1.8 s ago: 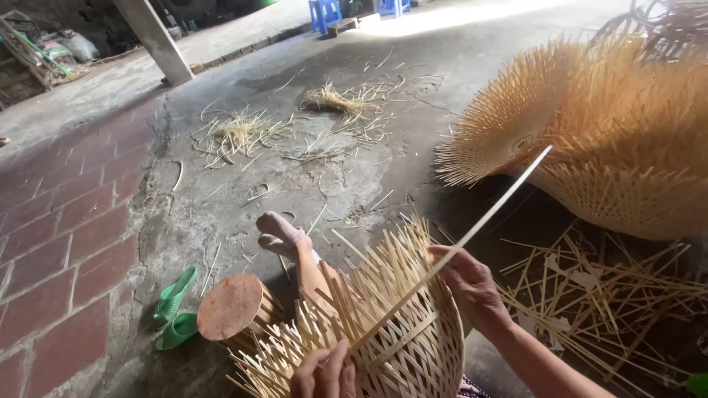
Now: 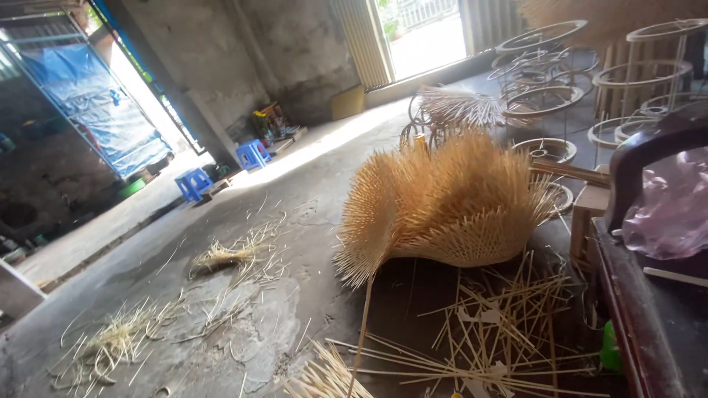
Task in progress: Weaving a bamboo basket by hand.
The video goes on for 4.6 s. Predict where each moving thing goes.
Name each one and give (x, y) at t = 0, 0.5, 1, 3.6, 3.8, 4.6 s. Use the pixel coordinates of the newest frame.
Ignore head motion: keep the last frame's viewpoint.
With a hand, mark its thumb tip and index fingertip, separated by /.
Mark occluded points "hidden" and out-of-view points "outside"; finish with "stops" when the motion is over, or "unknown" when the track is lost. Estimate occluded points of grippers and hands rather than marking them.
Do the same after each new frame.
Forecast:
long thin bamboo strip: hidden hidden (288, 338) (285, 389) (290, 381) (294, 378)

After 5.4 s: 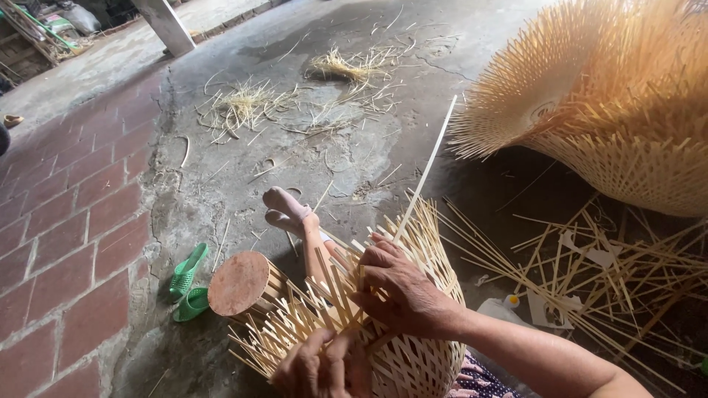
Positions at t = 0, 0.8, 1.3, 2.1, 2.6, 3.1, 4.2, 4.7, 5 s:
partly woven bamboo basket: (371, 329) (363, 328) (361, 329) (366, 326) (376, 319) (376, 316) (372, 318) (378, 318) (373, 313)
long thin bamboo strip: (412, 208) (435, 242) (445, 258) (444, 261) (518, 214) (549, 190) (516, 198) (531, 200) (548, 231)
right hand: (353, 296)/(368, 296) (368, 309)/(366, 300) (378, 314)/(384, 314) (374, 316)/(376, 303) (412, 292)/(402, 280) (403, 280)/(397, 276) (407, 285)/(395, 274) (399, 293)/(398, 285) (383, 287)/(382, 287)

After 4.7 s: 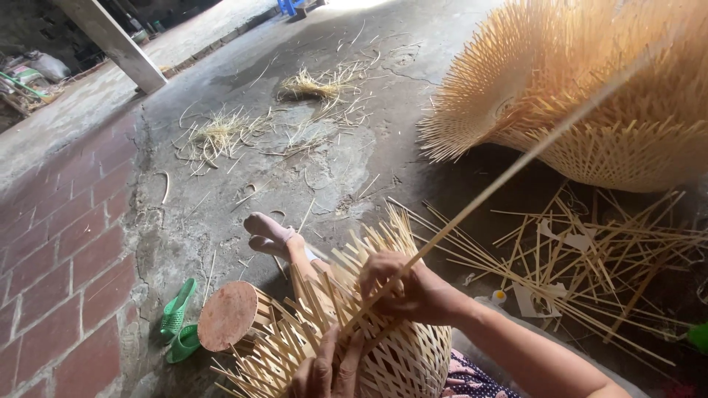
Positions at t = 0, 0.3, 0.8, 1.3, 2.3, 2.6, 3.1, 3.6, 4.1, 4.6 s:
long thin bamboo strip: (481, 199) (501, 227) (495, 238) (444, 227) (499, 207) (511, 227) (464, 175) (426, 226) (388, 293) (398, 277)
right hand: (365, 307)/(363, 299) (354, 303)/(353, 303) (359, 321)/(348, 312) (355, 321)/(346, 303) (353, 300)/(359, 299) (344, 326)/(349, 311) (374, 323)/(378, 316) (371, 290)/(385, 279) (384, 308)/(398, 301) (376, 298)/(388, 294)

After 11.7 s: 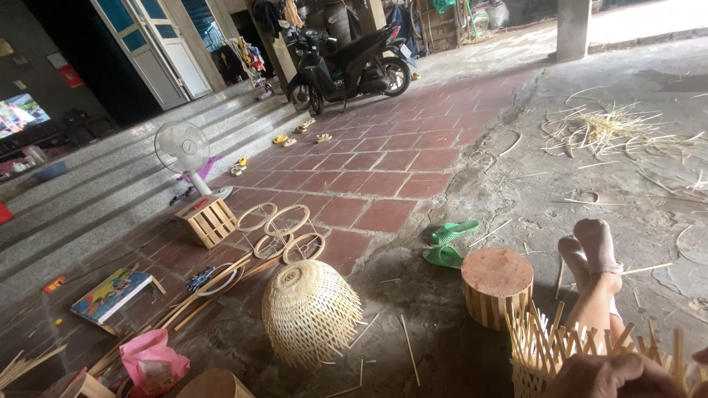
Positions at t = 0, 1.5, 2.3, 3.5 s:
partly woven bamboo basket: (586, 359) outside (668, 394) (658, 396)
left hand: outside/(653, 396) (645, 372)/(637, 345) (603, 361)/(587, 350) (602, 352)/(591, 335)
right hand: (664, 375)/(641, 356) (678, 384)/(697, 378) (627, 345)/(634, 326) (602, 357)/(610, 343)

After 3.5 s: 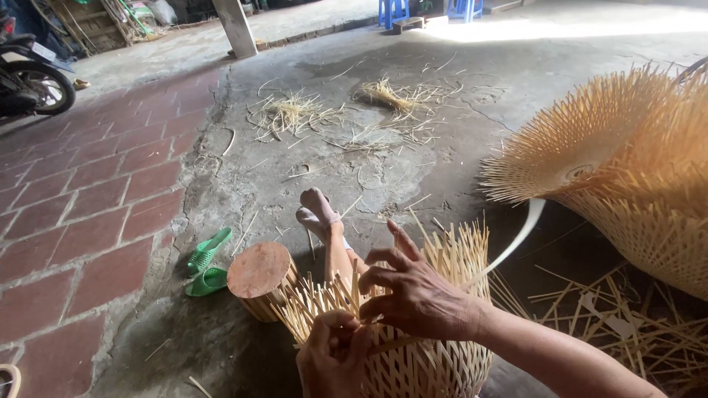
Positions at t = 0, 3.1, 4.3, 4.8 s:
partly woven bamboo basket: (400, 334) (399, 329) (414, 325) (411, 329)
long thin bamboo strip: (487, 271) (490, 257) (582, 269) (588, 306)
left hand: (365, 323)/(354, 315) (397, 379)/(356, 339) unknown
right hand: (365, 338)/(364, 323) (462, 297)/(448, 284) (414, 326)/(413, 308) (399, 320)/(398, 298)

